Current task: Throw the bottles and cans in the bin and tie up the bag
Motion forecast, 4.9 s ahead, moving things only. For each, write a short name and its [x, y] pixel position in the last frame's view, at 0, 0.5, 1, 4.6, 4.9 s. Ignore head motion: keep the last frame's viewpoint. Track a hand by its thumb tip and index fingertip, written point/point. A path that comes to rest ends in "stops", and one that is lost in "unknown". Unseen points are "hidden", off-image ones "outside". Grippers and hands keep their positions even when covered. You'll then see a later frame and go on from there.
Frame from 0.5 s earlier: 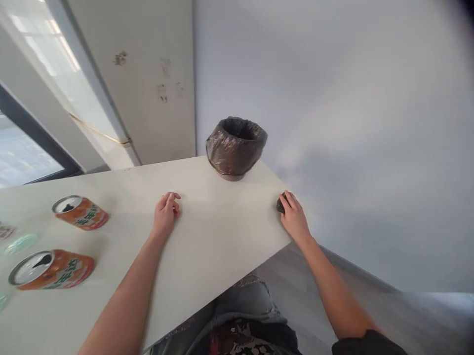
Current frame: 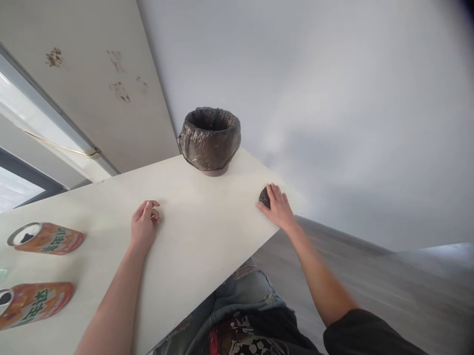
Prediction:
folded spare black trash bag: [265, 197] [267, 195] [268, 195] [211, 225] [211, 225]
left hand: [152, 202]/[156, 207] [154, 202]/[155, 212] [161, 224]/[149, 233] [191, 236]/[177, 249] [177, 242]/[157, 254]
right hand: [257, 202]/[264, 185] [262, 203]/[261, 188] [266, 198]/[268, 188] outside outside

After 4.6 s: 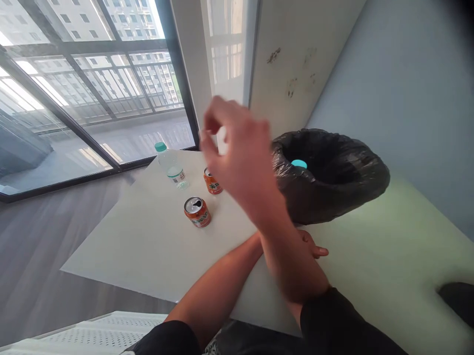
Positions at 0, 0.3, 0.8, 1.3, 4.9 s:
left hand: [329, 257]/[303, 256] [337, 260]/[294, 248] [330, 265]/[291, 247] [322, 248]/[290, 234] unknown
right hand: [209, 135]/[203, 134] [154, 173]/[142, 148] [165, 179]/[153, 161] [168, 173]/[152, 153] unknown

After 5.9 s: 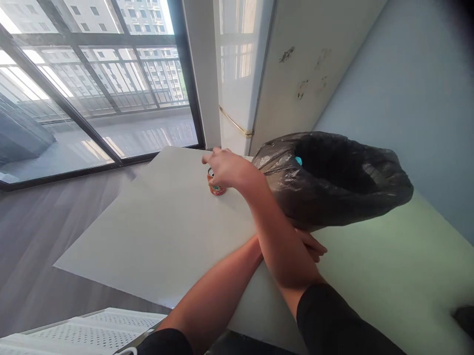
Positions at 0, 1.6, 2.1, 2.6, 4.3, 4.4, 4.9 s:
black bin liner bag: [330, 181] [330, 181] [330, 181] [330, 181] [355, 148] [377, 137] [358, 140]
orange soda can: [216, 183] [255, 129] [356, 119] [348, 148] [414, 140] stops
right hand: [217, 180]/[206, 166] [270, 128]/[276, 61] [353, 112]/[368, 78] [348, 127]/[368, 105] outside outside outside

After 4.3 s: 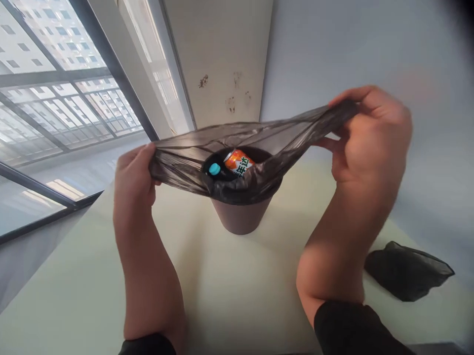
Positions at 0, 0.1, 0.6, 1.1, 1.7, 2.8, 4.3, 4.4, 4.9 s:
black bin liner bag: [244, 161] [242, 155] [232, 157] [229, 159] [226, 162] [228, 177] [230, 184] [230, 184] [220, 178]
right hand: [339, 130]/[335, 109] [357, 125]/[359, 106] [340, 125]/[351, 107] unknown

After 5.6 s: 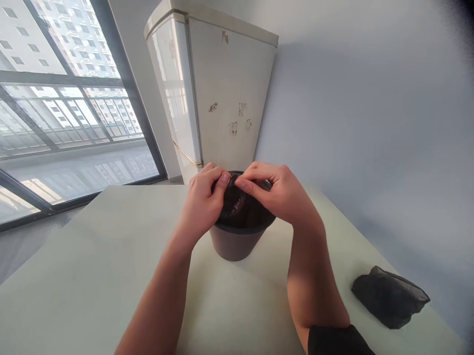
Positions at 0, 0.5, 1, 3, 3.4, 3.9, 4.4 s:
folded spare black trash bag: [390, 297] [390, 297] [390, 297] [390, 297] [390, 297] [436, 311] outside
black bin liner bag: [238, 205] [233, 201] [233, 199] hidden [371, 255] [352, 282] [352, 282]
left hand: [230, 173]/[225, 192] [220, 171]/[223, 170] [215, 184]/[216, 182] [189, 205]/[182, 218] stops
right hand: [236, 180]/[241, 189] [245, 179]/[248, 191] [261, 180]/[266, 193] unknown

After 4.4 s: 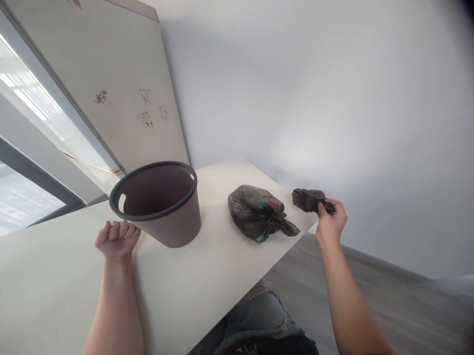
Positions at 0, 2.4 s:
folded spare black trash bag: [311, 200] [281, 294]
right hand: [316, 203]/[321, 200] [291, 262]/[296, 277]

